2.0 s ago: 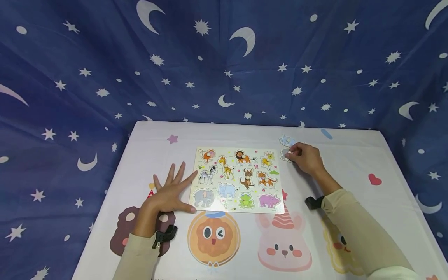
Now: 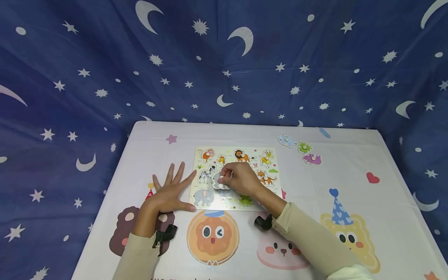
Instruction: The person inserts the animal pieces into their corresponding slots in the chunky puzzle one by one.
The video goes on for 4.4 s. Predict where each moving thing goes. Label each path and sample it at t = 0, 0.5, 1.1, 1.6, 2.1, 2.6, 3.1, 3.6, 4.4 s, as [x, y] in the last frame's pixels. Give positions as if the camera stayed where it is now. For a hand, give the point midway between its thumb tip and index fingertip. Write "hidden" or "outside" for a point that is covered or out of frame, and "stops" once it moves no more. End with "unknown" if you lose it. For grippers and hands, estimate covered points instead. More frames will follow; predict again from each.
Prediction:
grey elephant puzzle piece: [221, 181] [208, 190] [203, 196] stops
right hand: [220, 180] [207, 189] [201, 195] [201, 197] [200, 197] [200, 198] [204, 197] [236, 174] [286, 148]

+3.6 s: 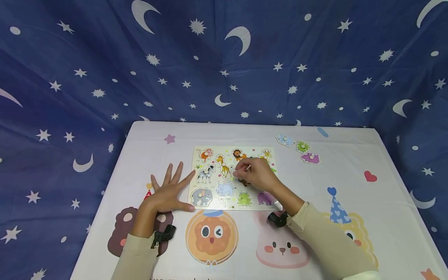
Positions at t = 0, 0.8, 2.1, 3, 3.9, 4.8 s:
light blue rhino puzzle piece: [284, 140] [284, 140] [282, 141] [287, 153] [278, 155] [246, 181]
right hand: [235, 174] [284, 147] [285, 142] [287, 152] [282, 154] [250, 181]

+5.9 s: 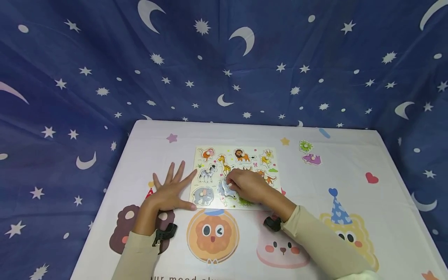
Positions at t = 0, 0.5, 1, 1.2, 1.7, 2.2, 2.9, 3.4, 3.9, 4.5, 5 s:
right hand: [228, 186] [224, 189] [224, 187] [223, 187] [223, 188] [224, 189] [249, 168] [292, 153] [306, 158] [314, 158] [313, 151]

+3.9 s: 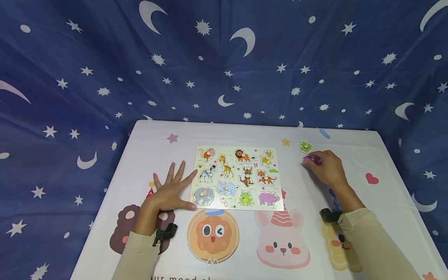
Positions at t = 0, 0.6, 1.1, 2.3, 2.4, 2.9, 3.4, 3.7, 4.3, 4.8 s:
green frog puzzle piece: [306, 146] [306, 146] [306, 146] [297, 152] [296, 154] [283, 161] [267, 172] [260, 179] [247, 195] [246, 197]
right hand: [307, 158] [314, 159] [313, 151] [296, 151] [296, 152] [283, 161] [267, 173] [260, 180] [248, 195] [245, 196]

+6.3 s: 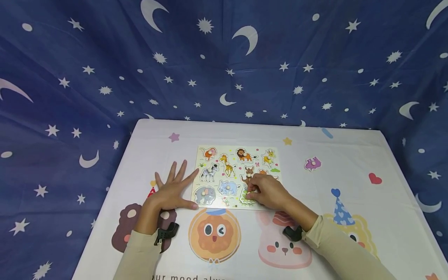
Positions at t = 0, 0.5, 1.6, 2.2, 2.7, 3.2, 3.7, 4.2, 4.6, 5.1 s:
purple hippo puzzle piece: [312, 163] [312, 163] [312, 163] [312, 163] [312, 165] [312, 167] [312, 168] [304, 174] [293, 182] [284, 190]
right hand: [247, 196] [247, 197] [272, 175] [309, 161] [311, 164] [311, 168] [310, 167] [303, 172] [291, 180] [283, 188]

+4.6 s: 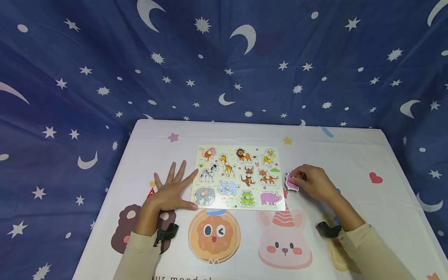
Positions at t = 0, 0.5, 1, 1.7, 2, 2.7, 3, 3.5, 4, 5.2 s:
purple hippo puzzle piece: [293, 182] [283, 191] [278, 198] [278, 198] [275, 200] [269, 200] [269, 199] [269, 200] [268, 200] hidden
right hand: [290, 180] [282, 188] [276, 195] [276, 197] [274, 198] [268, 200] stops

